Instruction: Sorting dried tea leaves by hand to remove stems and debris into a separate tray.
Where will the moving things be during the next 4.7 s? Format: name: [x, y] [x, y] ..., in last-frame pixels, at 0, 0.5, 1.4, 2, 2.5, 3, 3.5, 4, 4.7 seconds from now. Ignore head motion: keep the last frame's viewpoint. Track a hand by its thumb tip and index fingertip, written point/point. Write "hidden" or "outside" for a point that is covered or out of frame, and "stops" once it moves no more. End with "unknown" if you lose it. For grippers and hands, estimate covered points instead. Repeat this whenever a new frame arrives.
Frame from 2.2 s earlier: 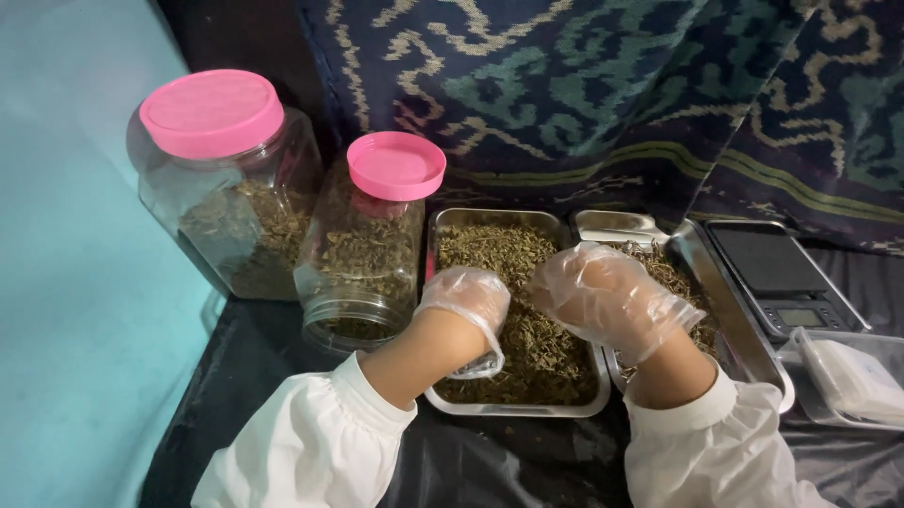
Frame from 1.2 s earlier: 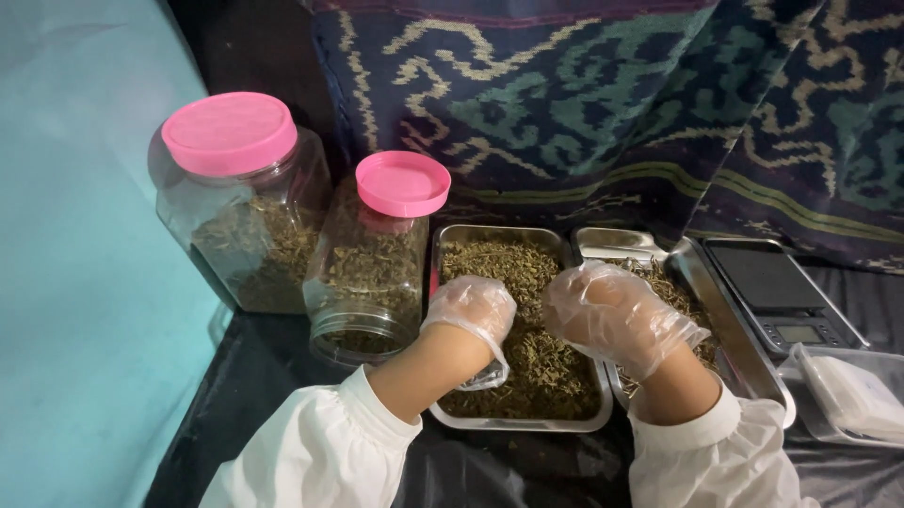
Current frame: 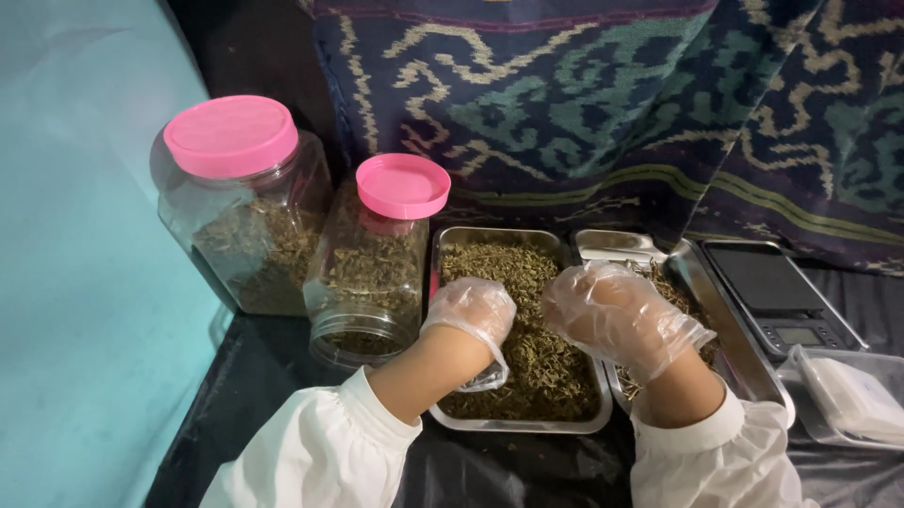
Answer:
right hand: [568, 296]/[561, 275] [567, 289]/[561, 271] [571, 286]/[566, 269] [572, 287]/[570, 270] [573, 283]/[581, 269] [573, 288]/[585, 276] [572, 278]/[581, 267] [571, 289]/[578, 276] [590, 266]/[589, 264]

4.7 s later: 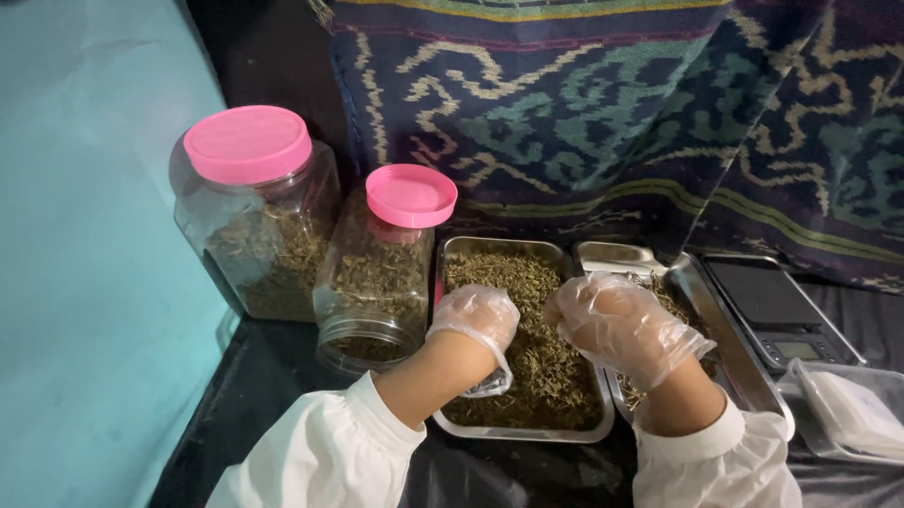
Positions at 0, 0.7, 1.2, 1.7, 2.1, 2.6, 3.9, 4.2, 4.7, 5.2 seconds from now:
pinch of dried tea stems: [551, 316] [557, 317] [585, 305] [652, 292] hidden hidden hidden hidden hidden hidden
left hand: [493, 331]/[491, 331] [493, 335]/[492, 332] [489, 337]/[488, 337] [475, 354]/[481, 356] [491, 344]/[491, 344] [489, 342]/[489, 343] [492, 335]/[491, 337] [489, 336]/[489, 339] [490, 333]/[489, 340] [485, 321]/[486, 326]
right hand: [593, 276]/[592, 273] [612, 270]/[595, 275] [666, 284]/[634, 286] [698, 268]/[693, 267] [557, 300]/[537, 270] [566, 286]/[548, 269] [572, 301]/[565, 286] [571, 302]/[561, 288] [570, 305]/[555, 295] [570, 301]/[571, 288]

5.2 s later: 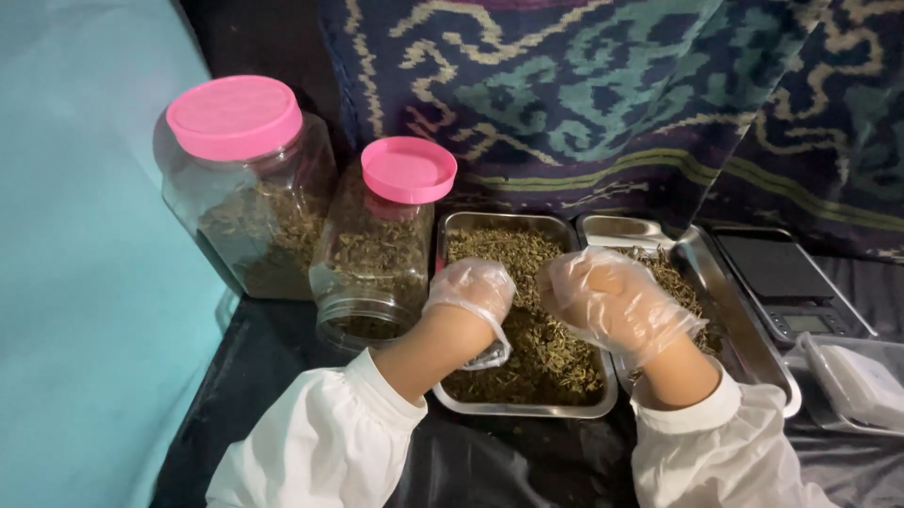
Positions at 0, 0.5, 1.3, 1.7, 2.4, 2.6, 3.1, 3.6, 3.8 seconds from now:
pinch of dried tea stems: hidden [540, 287] [558, 293] [615, 279] hidden hidden hidden hidden hidden
left hand: [487, 296]/[489, 302] [482, 297]/[479, 290] [499, 299]/[492, 294] [473, 307]/[488, 292] [473, 301]/[474, 290] [488, 289]/[484, 282] [465, 298]/[475, 293] stops
right hand: [574, 275]/[575, 261] [583, 263]/[591, 255] [602, 244]/[620, 248] [670, 246]/[671, 244] [495, 295]/[511, 285] [507, 277]/[503, 277] [550, 255]/[541, 264] [618, 285]/[623, 279] [633, 257]/[652, 250]

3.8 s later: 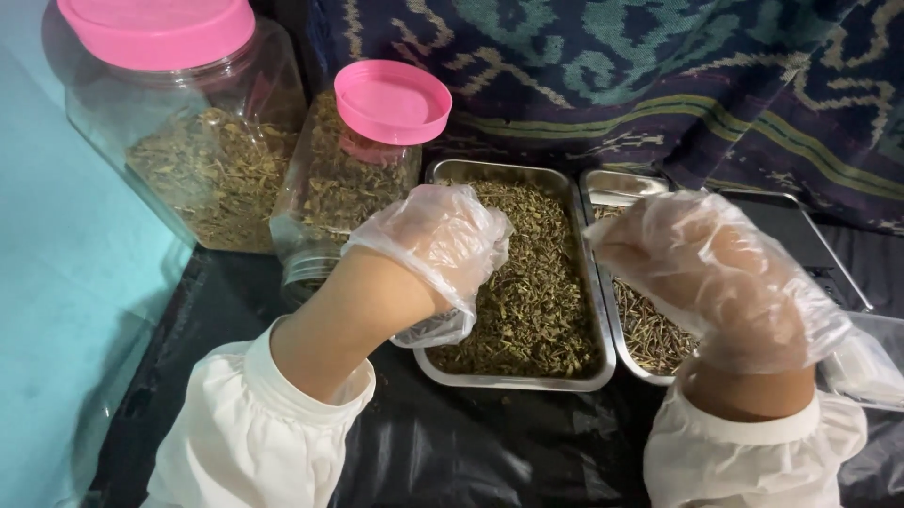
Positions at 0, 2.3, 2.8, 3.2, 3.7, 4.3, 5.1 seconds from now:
left hand: [460, 252]/[474, 260] [479, 253]/[468, 266] [472, 313]/[467, 306] [475, 289]/[483, 298] [481, 279]/[476, 276] [479, 282]/[494, 271] [493, 275]/[488, 271]
right hand: [663, 219]/[687, 210] [527, 258]/[537, 238] [638, 228]/[621, 229] [764, 213]/[772, 215] [665, 189]/[688, 169] [548, 285]/[530, 245] [522, 307]/[506, 259]

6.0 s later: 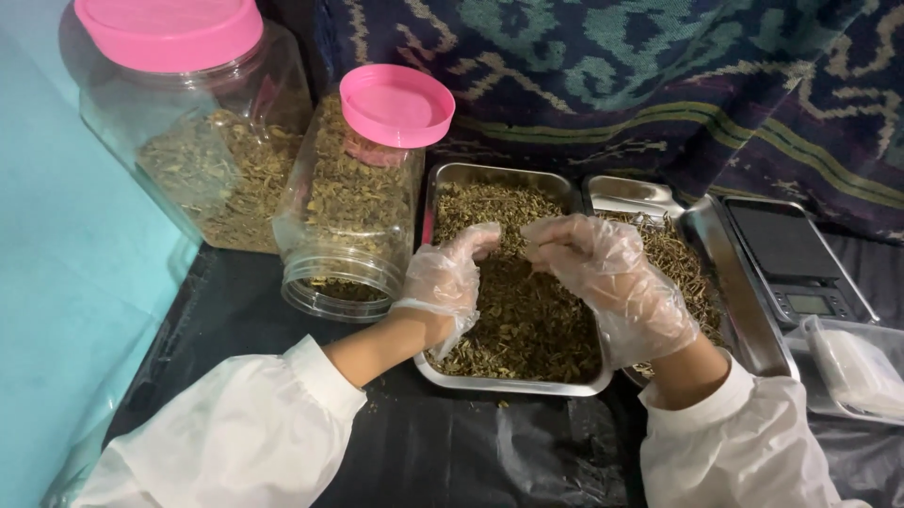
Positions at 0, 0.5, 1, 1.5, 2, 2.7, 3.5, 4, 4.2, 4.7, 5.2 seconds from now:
left hand: [488, 267]/[503, 237] [488, 243]/[501, 237] [469, 279]/[493, 226] [477, 268]/[490, 225] [479, 267]/[489, 224] [484, 270]/[496, 248] [493, 270]/[505, 265] [484, 274]/[498, 255] [484, 272]/[498, 260] [493, 275]/[502, 270] [489, 274]/[499, 270]
right hand: [553, 251]/[538, 226] [562, 261]/[535, 212] [588, 239]/[590, 254] [593, 221]/[604, 215] [553, 290]/[523, 265] [552, 274]/[538, 249] [529, 277]/[531, 264] [553, 281]/[564, 275] [546, 284]/[559, 281] [536, 280]/[554, 285] [570, 266]/[575, 258]

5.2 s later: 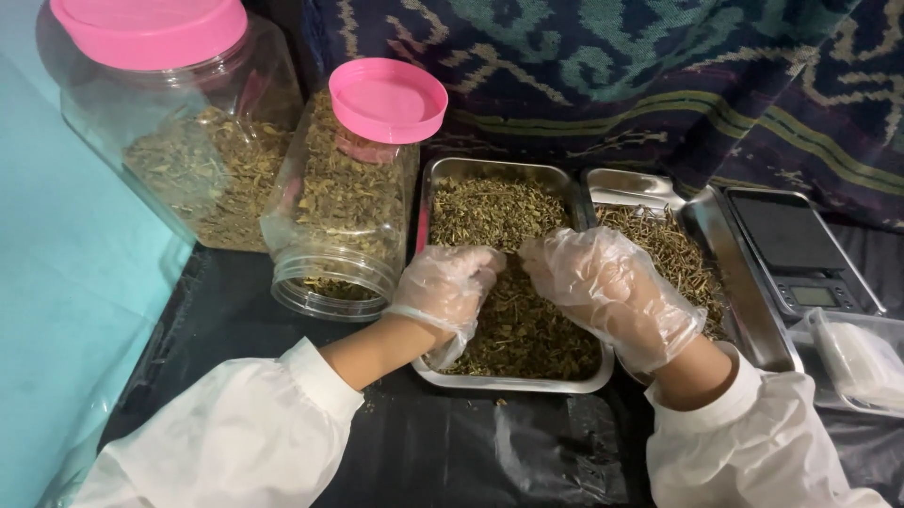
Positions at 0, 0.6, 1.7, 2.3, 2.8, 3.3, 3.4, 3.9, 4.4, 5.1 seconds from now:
pinch of dried tea stems: [520, 260] [532, 257] [498, 274] [605, 260] hidden hidden hidden hidden hidden hidden
left hand: [486, 271]/[496, 267] [476, 266]/[486, 229] [472, 274]/[492, 229] [475, 272]/[491, 228] [473, 258]/[476, 211] [474, 265]/[475, 218] [476, 265]/[480, 216] [472, 271]/[490, 218] [500, 279]/[502, 245] [482, 276]/[498, 249]
right hand: [568, 262]/[573, 254] [584, 227]/[571, 212] [581, 317]/[538, 291] [638, 250]/[640, 234] [568, 339]/[553, 282] [541, 288]/[515, 253] [531, 275]/[513, 235] [549, 289]/[515, 252] [550, 288]/[529, 267] [554, 288]/[511, 250]

